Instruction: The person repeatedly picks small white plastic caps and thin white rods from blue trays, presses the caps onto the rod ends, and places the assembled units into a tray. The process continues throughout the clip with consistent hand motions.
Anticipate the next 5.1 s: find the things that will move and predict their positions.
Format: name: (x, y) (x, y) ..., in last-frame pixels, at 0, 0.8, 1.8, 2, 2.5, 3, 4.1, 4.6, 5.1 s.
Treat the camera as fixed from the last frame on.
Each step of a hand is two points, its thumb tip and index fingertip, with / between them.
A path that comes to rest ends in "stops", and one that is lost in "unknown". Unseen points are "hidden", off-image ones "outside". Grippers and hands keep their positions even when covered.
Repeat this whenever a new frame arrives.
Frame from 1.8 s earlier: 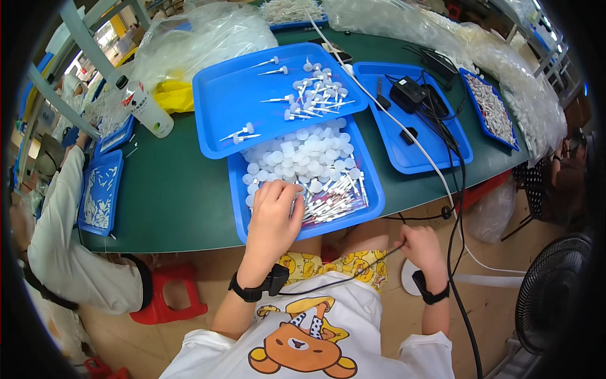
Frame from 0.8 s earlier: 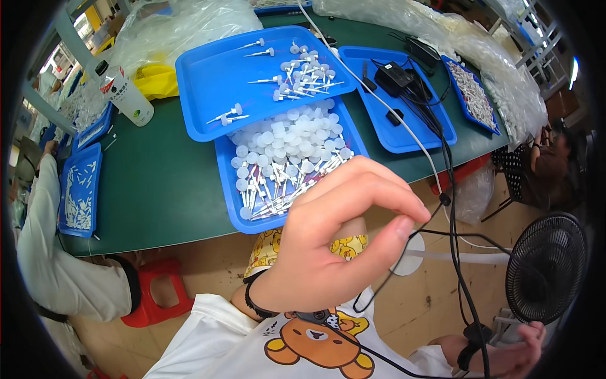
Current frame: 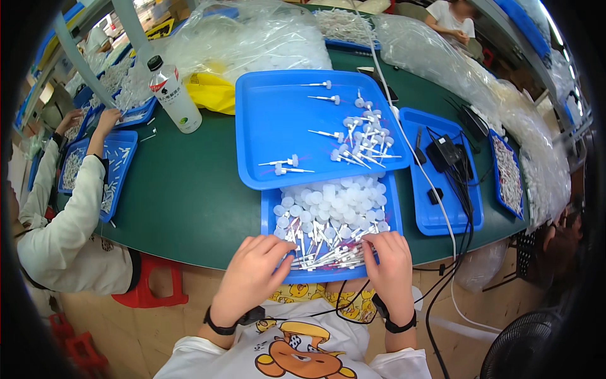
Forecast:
thin white rod: hidden (383, 236) (382, 230) (382, 231) (377, 241) (376, 244) (356, 266) (361, 263) (363, 262)
round white plastic cap: hidden hidden (322, 217) (321, 222) (332, 243) (330, 247) (335, 266) stops
left hand: (289, 258)/(292, 250) (311, 233)/(311, 220) (321, 228)/(321, 211) (320, 232)/(320, 214) (334, 255)/(335, 229) (333, 260)/(330, 234) (336, 281)/(335, 257) (339, 284)/(338, 258) (342, 283)/(338, 254)
right hand: (366, 248)/(367, 242) (382, 249)/(387, 250) (368, 238)/(370, 226) (368, 238)/(370, 227) (360, 249)/(366, 236) (356, 253)/(363, 243) (339, 278)/(346, 261) (344, 269)/(347, 269) (346, 267)/(344, 269)

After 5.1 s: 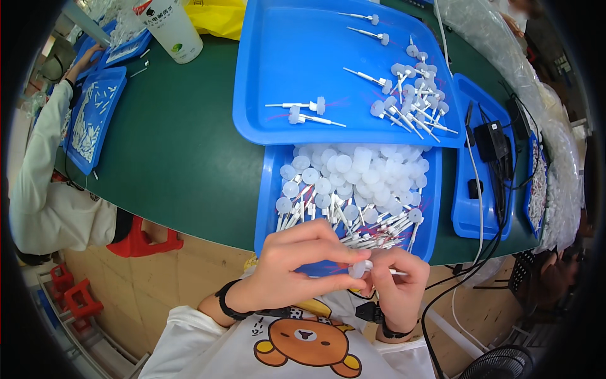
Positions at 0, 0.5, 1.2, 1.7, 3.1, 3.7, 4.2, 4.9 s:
thin white rod: (390, 271) (446, 158) (407, 138) stops
round white plastic cap: (358, 269) (425, 141) (392, 117) stops
thin white rod: hidden hidden hidden (384, 235) (391, 266) (382, 262) (381, 263) (373, 278)
round white plastic cap: hidden hidden hidden (325, 187) (333, 248) (333, 247) (335, 246) (346, 266)
left hand: (355, 285)/(360, 251) (315, 228)/(321, 204) (313, 233)/(317, 216) (315, 203)/(322, 179) (320, 258)/(338, 230) (322, 259)/(337, 230) (328, 263)/(339, 231) (336, 283)/(348, 251)
right hand: (364, 266)/(361, 267) (437, 185)/(436, 171) (341, 233)/(355, 207) (387, 246)/(385, 228) (389, 265)/(400, 256) (382, 266)/(393, 255) (379, 274)/(388, 268) (357, 283)/(370, 264)

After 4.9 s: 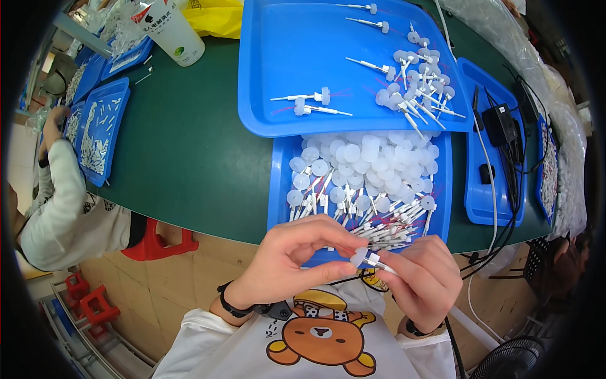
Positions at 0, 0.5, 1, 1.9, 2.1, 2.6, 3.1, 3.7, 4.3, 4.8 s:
thin white rod: (386, 268) (377, 272) (385, 271) (426, 176) (380, 46) (338, 21) stops
round white plastic cap: (359, 257) (358, 271) (358, 268) (392, 153) (383, 26) (317, 19) stops
thin white rod: hidden hidden hidden hidden hidden (359, 218) (367, 218) (407, 243) (397, 271) (381, 264)
round white plastic cap: hidden hidden hidden hidden hidden (302, 196) (295, 192) (319, 213) (332, 231) (337, 242)
left hand: (350, 276)/(361, 242) (351, 284)/(359, 258) (350, 280)/(358, 257) (290, 221)/(293, 206) (292, 219)/(295, 203) (296, 210)/(299, 179) (290, 206)/(286, 184) (316, 224)/(317, 198) (333, 250)/(323, 215) (336, 259)/(336, 229)
right hand: (371, 275)/(383, 254) (371, 279)/(375, 280) (375, 262)/(367, 284) (432, 201)/(428, 192) (387, 206)/(398, 173) (352, 225)/(355, 208) (371, 237)/(370, 217) (364, 237)/(370, 221) (352, 253)/(353, 240) (346, 254)/(351, 238)

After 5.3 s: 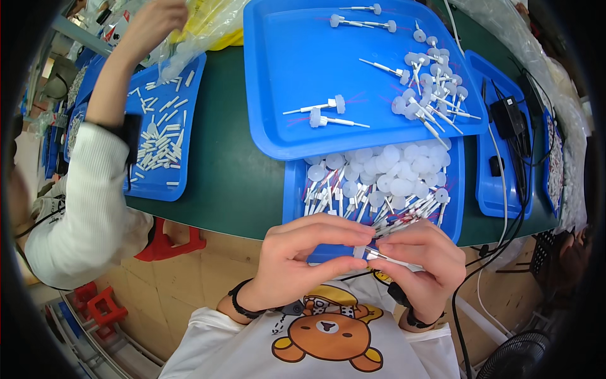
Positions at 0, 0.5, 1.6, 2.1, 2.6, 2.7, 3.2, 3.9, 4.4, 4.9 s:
thin white rod: (390, 260) (394, 256) (397, 102) (377, 93) stops
round white plastic cap: (360, 252) (359, 257) (402, 74) (354, 78) stops
thin white rod: hidden hidden hidden (338, 216) (379, 217) (380, 220) (391, 233) (393, 254) (390, 254) (391, 265)
round white plastic cap: hidden hidden hidden (318, 174) (313, 176) (309, 179) (318, 181) (345, 242) (347, 242) (364, 257)
left hand: (359, 266)/(364, 238) (357, 273)/(362, 251) (305, 210)/(303, 191) (311, 198)/(310, 179) (312, 188)/(309, 177) (310, 189)/(307, 181) (313, 193)/(313, 177) (331, 244)/(351, 224) (338, 251)/(349, 226) (355, 276)/(365, 242)
right hand: (365, 267)/(382, 250) (368, 260)/(374, 253) (411, 200)/(448, 127) (342, 222)/(342, 211) (375, 229)/(372, 206) (376, 229)/(372, 211) (381, 240)/(380, 228) (387, 256)/(380, 242) (385, 260)/(389, 241) (377, 267)/(385, 249)

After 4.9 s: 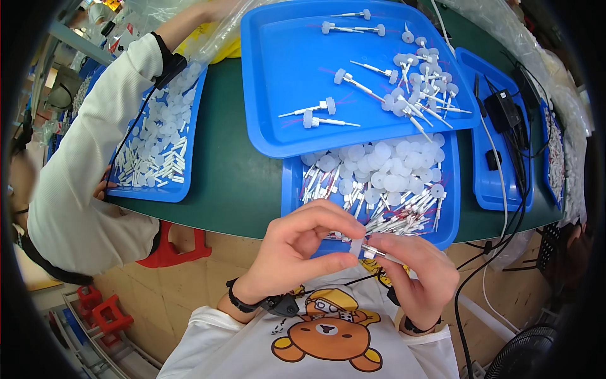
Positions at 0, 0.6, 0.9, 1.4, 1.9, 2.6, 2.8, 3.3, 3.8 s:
thin white rod: (386, 257) (387, 267) (378, 271) (381, 252) (354, 23) stops
round white plastic cap: (356, 247) (359, 263) (362, 272) (358, 247) (374, 22) stops
round white plastic cap: hidden hidden hidden hidden (306, 226) (307, 224) (306, 225) (251, 216) (293, 227)
left hand: (349, 269)/(358, 232) (352, 280)/(359, 256) (355, 285)/(362, 265) (348, 255)/(351, 223) (316, 230)/(322, 215) (299, 228)/(302, 217) (298, 236)/(298, 221) (251, 224)/(250, 206) (296, 242)/(293, 210)
right hand: (373, 260)/(379, 240) (366, 277)/(372, 270) (377, 264)/(373, 289) (396, 257)/(392, 270) (387, 221)/(391, 196) (367, 241)/(359, 236) (366, 241)/(357, 234) (342, 243)/(347, 237) (347, 230)/(342, 222)

